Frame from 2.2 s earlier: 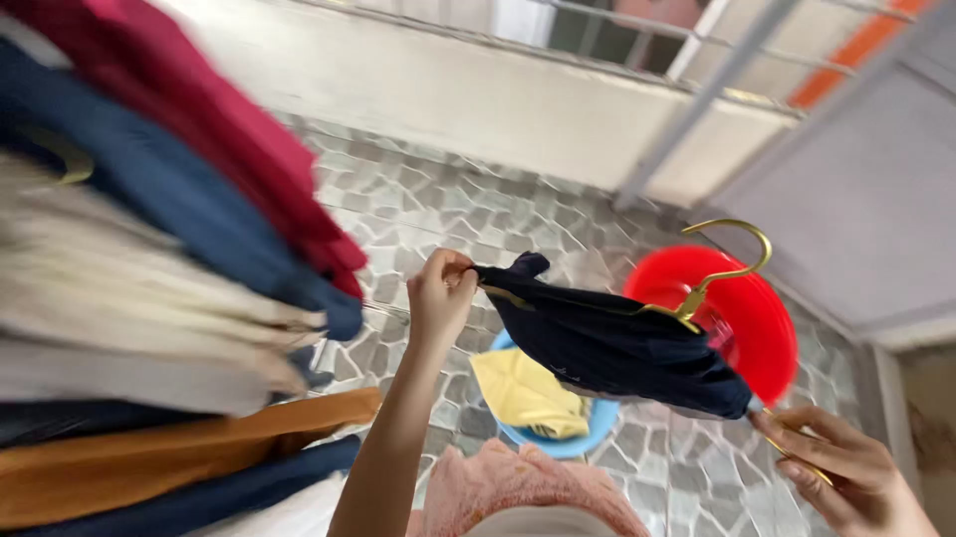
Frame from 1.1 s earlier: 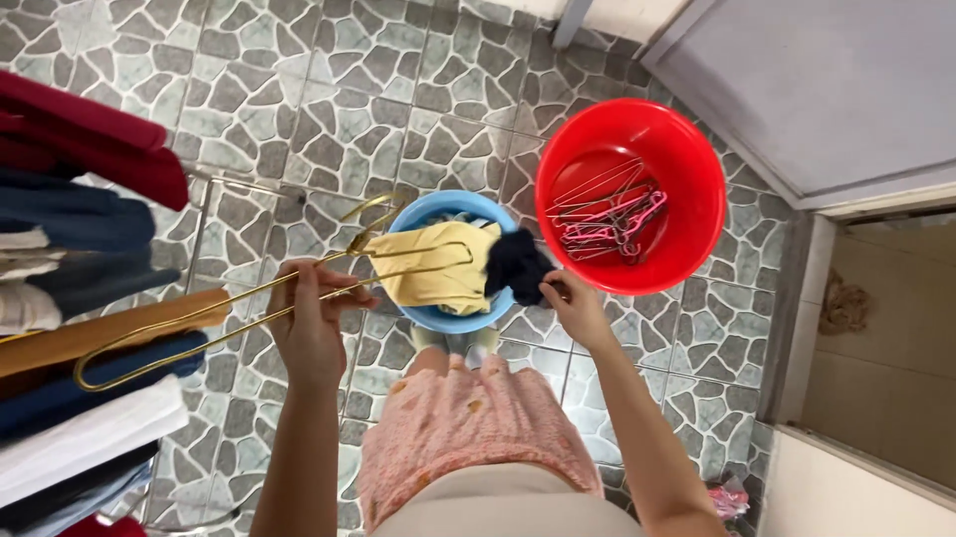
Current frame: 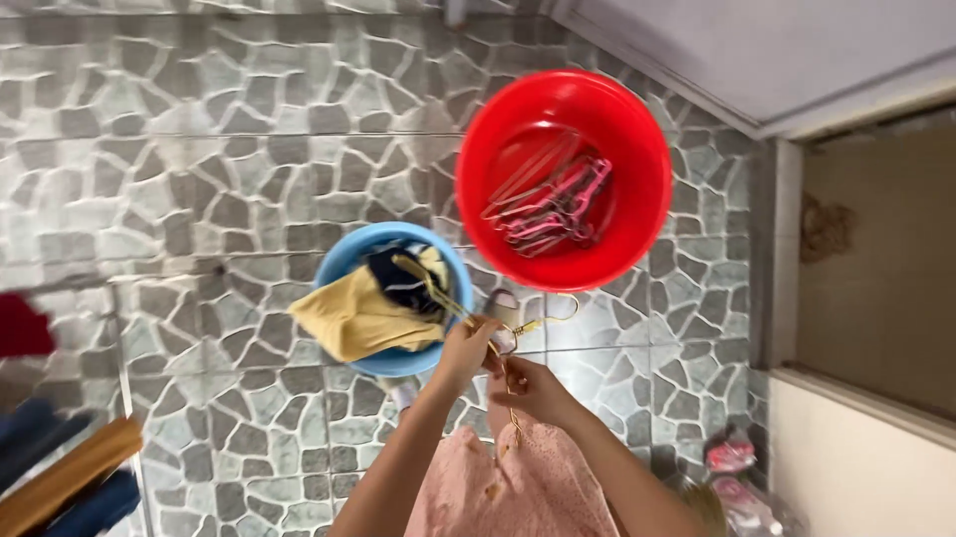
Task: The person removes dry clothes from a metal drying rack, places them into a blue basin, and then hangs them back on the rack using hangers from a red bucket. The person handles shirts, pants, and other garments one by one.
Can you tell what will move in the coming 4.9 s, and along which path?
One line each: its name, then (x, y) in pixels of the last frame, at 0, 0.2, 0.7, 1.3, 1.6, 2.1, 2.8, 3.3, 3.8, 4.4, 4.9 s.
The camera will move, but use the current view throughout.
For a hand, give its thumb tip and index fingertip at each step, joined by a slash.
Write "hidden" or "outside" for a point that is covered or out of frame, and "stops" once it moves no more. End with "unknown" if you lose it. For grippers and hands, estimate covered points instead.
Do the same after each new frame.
gold metal hanger: (485, 340) (560, 305) (580, 223) (549, 186) (549, 186) hidden hidden hidden hidden hidden hidden
navy underwear with grey waistband: hidden hidden hidden hidden hidden hidden hidden hidden outside outside (493, 503)
left hand: (497, 323)/(500, 328) (552, 288)/(539, 290) (503, 286)/(503, 287) (501, 288)/(506, 289) (468, 321)/(472, 320) (202, 493)/(192, 457) outside outside outside outside outside
right hand: (494, 400)/(504, 383) (545, 341)/(549, 345) (560, 223)/(558, 231) (549, 228)/(544, 233) (537, 263)/(532, 258) (351, 415)/(330, 404) outside unknown

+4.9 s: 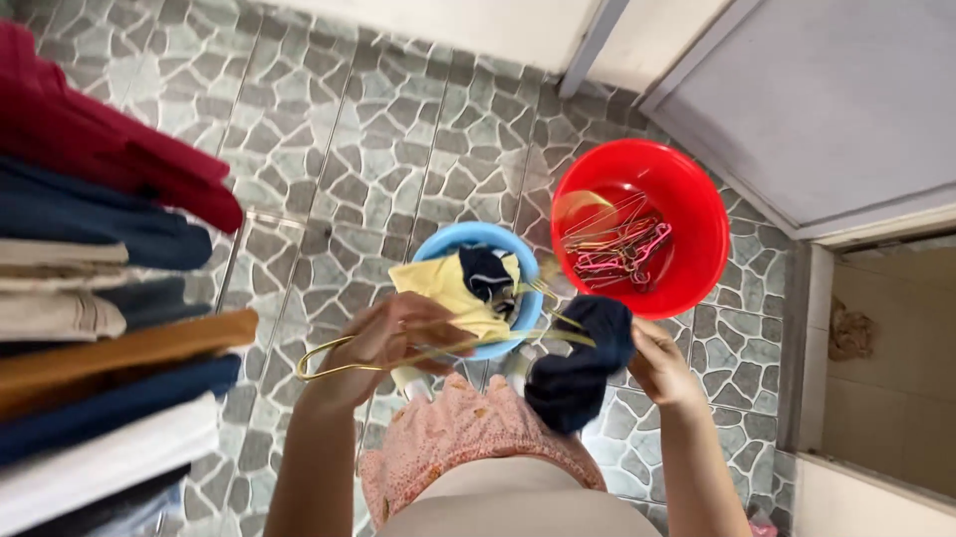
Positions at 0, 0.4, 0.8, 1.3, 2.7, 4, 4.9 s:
navy underwear with grey waistband: (580, 362) (521, 274) (507, 280) (507, 280) (529, 293) (542, 299) (542, 299)
gold metal hanger: (463, 340) (383, 349) (506, 289) (667, 276) (629, 245) hidden hidden
pale pink towel: hidden hidden hidden hidden hidden (67, 161) (72, 113)
left hand: (389, 299)/(447, 316) (330, 323)/(395, 338) (467, 267)/(497, 298) (600, 287)/(594, 287) (536, 304)/(529, 306) (220, 357)/(133, 330) (217, 251)/(177, 218)
right hand: (631, 328)/(611, 309) (524, 316)/(516, 294) (556, 331)/(568, 277) (641, 325)/(639, 316) (606, 303)/(606, 293) (65, 90)/outside (346, 153)/(336, 177)

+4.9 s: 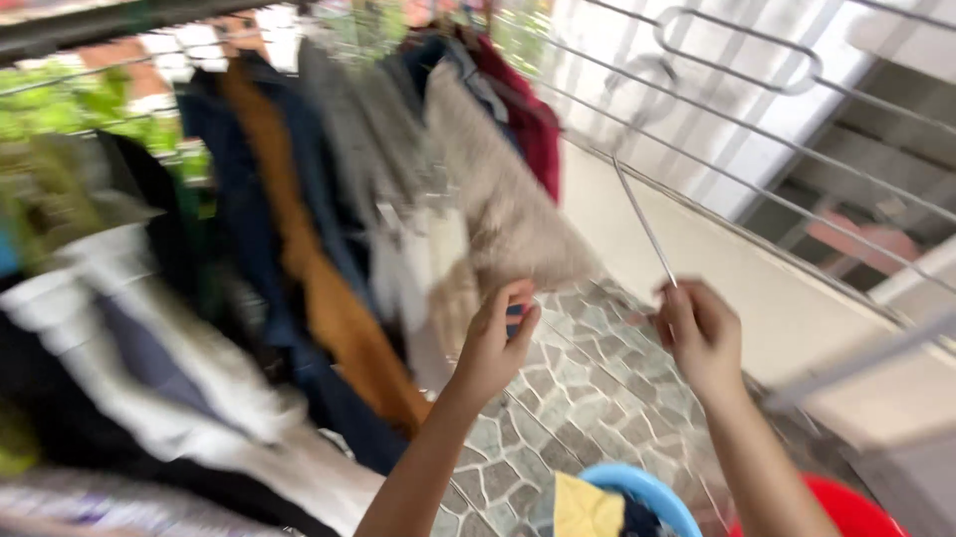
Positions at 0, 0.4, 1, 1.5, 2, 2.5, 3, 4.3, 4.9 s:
pale pink towel: (500, 201) (624, 398) outside (636, 481) (637, 508) (612, 511) stops
silver wire hanger: (620, 186) (744, 428) outside outside outside (774, 527) hidden hidden hidden
off-white striped towel: hidden hidden hidden hidden hidden hidden hidden (451, 264) (484, 208)
silver wire hanger: hidden hidden hidden hidden hidden hidden hidden (415, 164) (499, 155)
left hand: (539, 312)/(528, 280) (703, 418)/(685, 432) (748, 522)/(732, 514) outside outside outside (660, 532)/(655, 532) (491, 411)/(477, 381) (516, 419)/(516, 398)
right hand: (671, 287)/(650, 300) outside outside outside outside outside outside (441, 177)/(436, 187) (545, 197)/(543, 225)

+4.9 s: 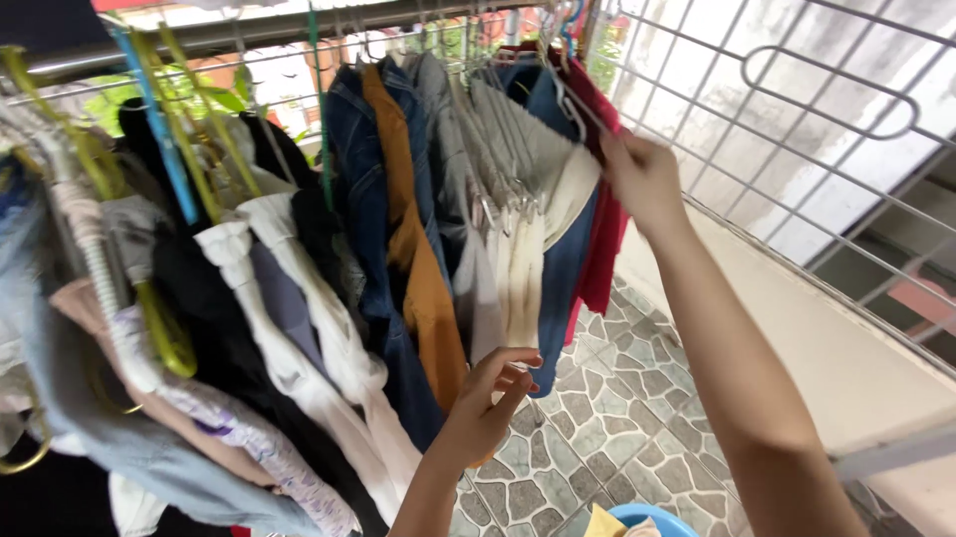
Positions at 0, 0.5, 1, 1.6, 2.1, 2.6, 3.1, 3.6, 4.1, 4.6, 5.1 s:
off-white striped towel: (545, 164) (610, 308) outside outside outside stops
silver wire hanger: (568, 97) (786, 426) outside outside outside outside hidden hidden hidden hidden hidden
off-white striped towel: hidden hidden hidden hidden hidden hidden hidden hidden (601, 331) (614, 287) (679, 444)
silver wire hanger: hidden hidden hidden hidden hidden hidden hidden hidden (600, 199) (639, 157) (874, 510)
left hand: (532, 381)/(537, 360) (676, 401)/(667, 378) outside outside outside outside outside (702, 526)/(698, 495) (575, 475)/(554, 425) (585, 459)/(561, 398) (737, 495)/(726, 507)
right hand: (611, 139)/(604, 174) outside outside outside outside outside outside outside (639, 295)/(634, 258) (668, 179)/(649, 184) outside

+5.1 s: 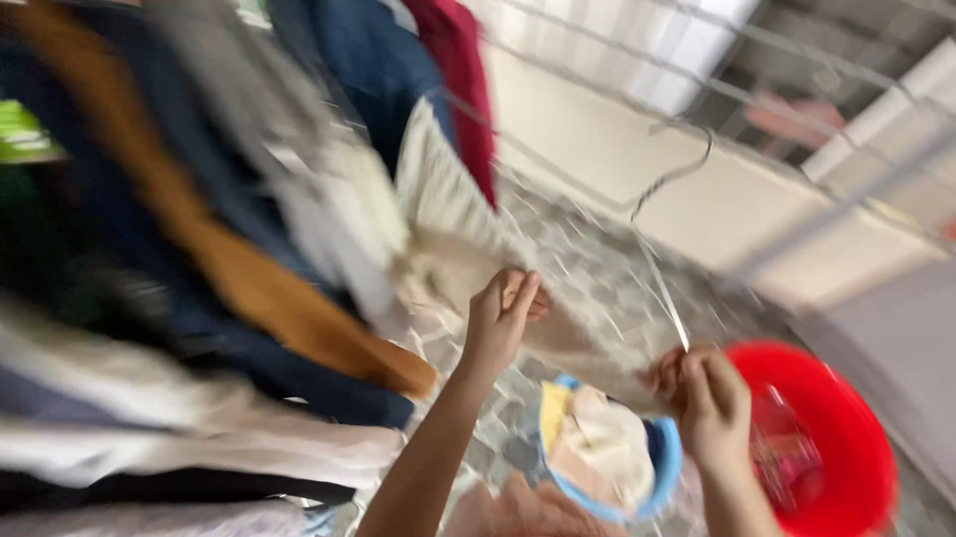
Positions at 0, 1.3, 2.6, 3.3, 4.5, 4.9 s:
off-white striped towel: (493, 261) (701, 416) (655, 407) (618, 417) stops
silver wire hanger: (620, 239) (788, 453) (806, 494) (830, 435) (836, 331) hidden
left hand: (535, 275)/(538, 292) (780, 407)/(772, 422) (709, 363)/(709, 375) (684, 452)/(684, 452) (770, 421)/(772, 388) (656, 347)/(655, 343)
right hand: (692, 353)/(674, 385) (817, 498)/(813, 493) outside (802, 489)/(797, 487) (740, 404)/(726, 387) (757, 413)/(701, 416)

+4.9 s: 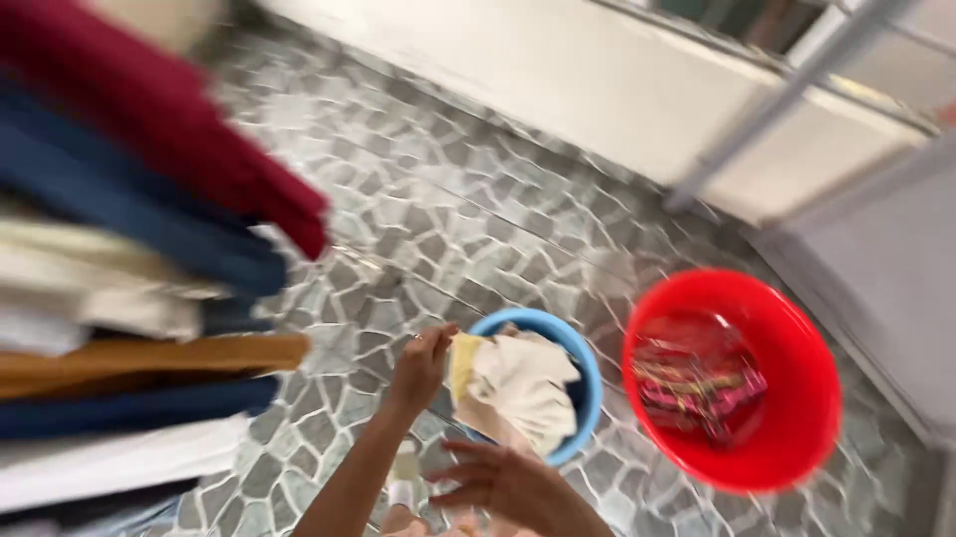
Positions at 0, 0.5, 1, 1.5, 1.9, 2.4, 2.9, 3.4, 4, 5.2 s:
cream towel: hidden outside outside outside (206, 339) (534, 523) (600, 481) (600, 421) (567, 403) (558, 356)
silver wire hanger: hidden hidden outside outside (399, 341) (586, 516) (655, 507) (728, 443) (734, 358) (695, 316)
left hand: (447, 341)/(451, 334) (17, 455)/(83, 413) outside outside (264, 371)/(278, 384) (529, 514)/outside (591, 474)/(588, 490) (549, 412)/(548, 422) (537, 426)/(539, 432) (546, 381)/(534, 363)
right hand: (505, 451)/(443, 449) (91, 299)/(69, 276) outside outside outside outside outside (723, 507)/(711, 506) (734, 392)/(730, 394) (586, 438)/(586, 414)

